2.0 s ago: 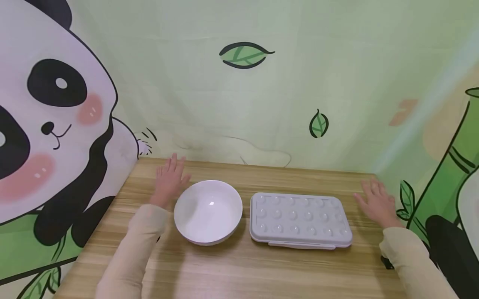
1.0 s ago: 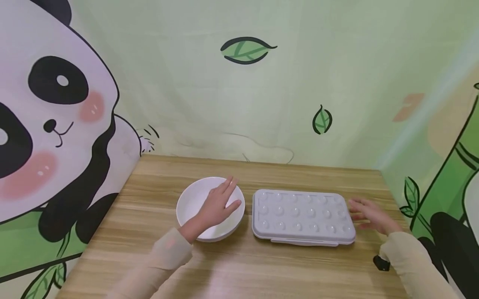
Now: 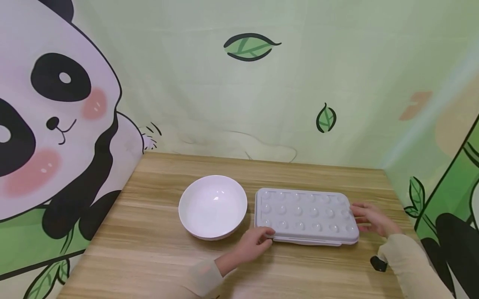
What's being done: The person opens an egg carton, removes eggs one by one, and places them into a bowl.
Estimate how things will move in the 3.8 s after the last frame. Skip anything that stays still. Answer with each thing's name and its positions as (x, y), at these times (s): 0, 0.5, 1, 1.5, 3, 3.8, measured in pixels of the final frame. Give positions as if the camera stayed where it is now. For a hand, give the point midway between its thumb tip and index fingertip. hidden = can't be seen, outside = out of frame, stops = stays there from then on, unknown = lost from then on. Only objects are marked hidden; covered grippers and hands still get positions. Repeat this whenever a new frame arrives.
left hand: (268, 230) (273, 240) (273, 239) (274, 236) (275, 232) (276, 232)

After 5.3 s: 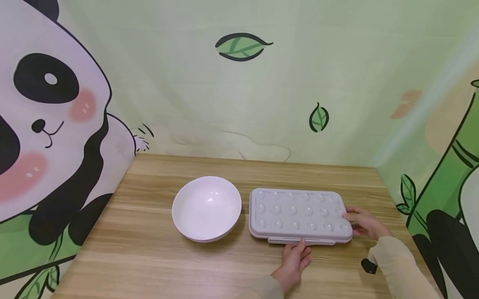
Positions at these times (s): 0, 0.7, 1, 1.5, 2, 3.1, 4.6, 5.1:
white plastic egg carton lid: (300, 214) (300, 214) (300, 214) (299, 213) (301, 211) (306, 194) (298, 167) (296, 167)
left hand: (295, 232) (296, 233) (295, 234) (294, 235) (290, 238) (266, 202) (253, 171) (253, 173)
right hand: (332, 208) (333, 209) (333, 209) (332, 209) (332, 203) (339, 193) (336, 172) (330, 173)

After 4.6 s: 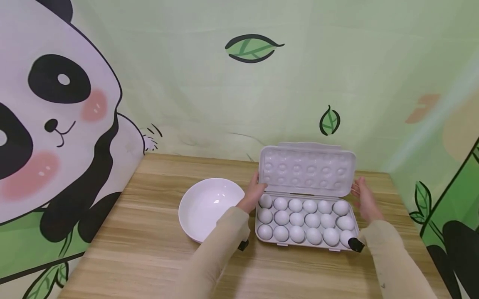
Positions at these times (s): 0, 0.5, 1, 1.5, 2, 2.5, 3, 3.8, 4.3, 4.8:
white egg: (266, 201) (266, 201) (266, 201) (266, 201) (266, 201) (269, 200) (270, 200) (268, 188) (248, 179) (228, 191)
left hand: (260, 174) (260, 175) (259, 176) (261, 177) (265, 190) (263, 195) (263, 196) (266, 185) (247, 175) (228, 186)
right hand: (346, 177) (340, 177) (334, 178) (335, 183) (338, 204) (339, 209) (338, 212) stops

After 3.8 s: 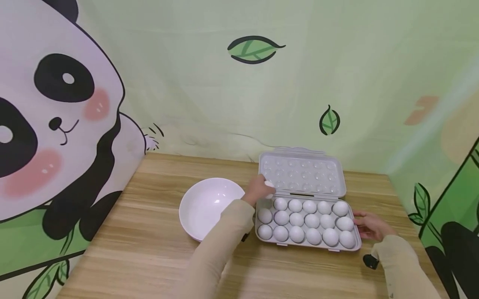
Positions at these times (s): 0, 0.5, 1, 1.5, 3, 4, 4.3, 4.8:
white egg: (268, 189) (249, 179) (228, 191) (222, 205) hidden (217, 208) stops
left hand: (266, 185) (248, 175) (228, 185) (221, 196) unknown

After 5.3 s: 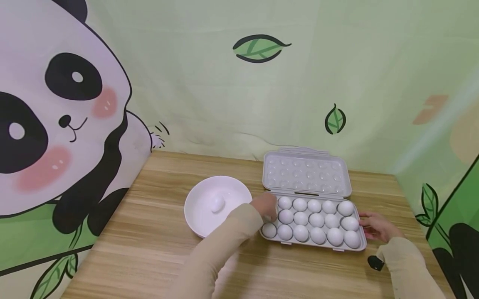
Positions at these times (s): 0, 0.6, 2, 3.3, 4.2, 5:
white egg: (269, 214) (261, 193) (230, 201) (227, 205) stops
left hand: (265, 208) (259, 191) (234, 196) (232, 190) (271, 206) (267, 224)

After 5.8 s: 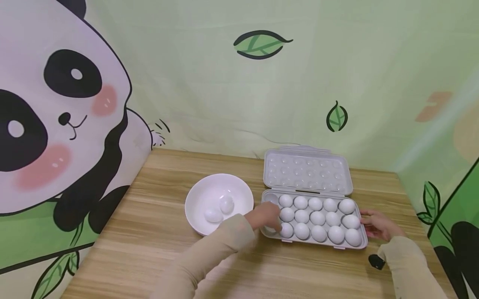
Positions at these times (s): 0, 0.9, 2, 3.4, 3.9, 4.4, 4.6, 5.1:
white egg: (271, 227) (254, 192) (235, 196) (228, 198) stops
left hand: (271, 219) (254, 187) (236, 190) (228, 190) (231, 185) (249, 183) (261, 188) (279, 209)

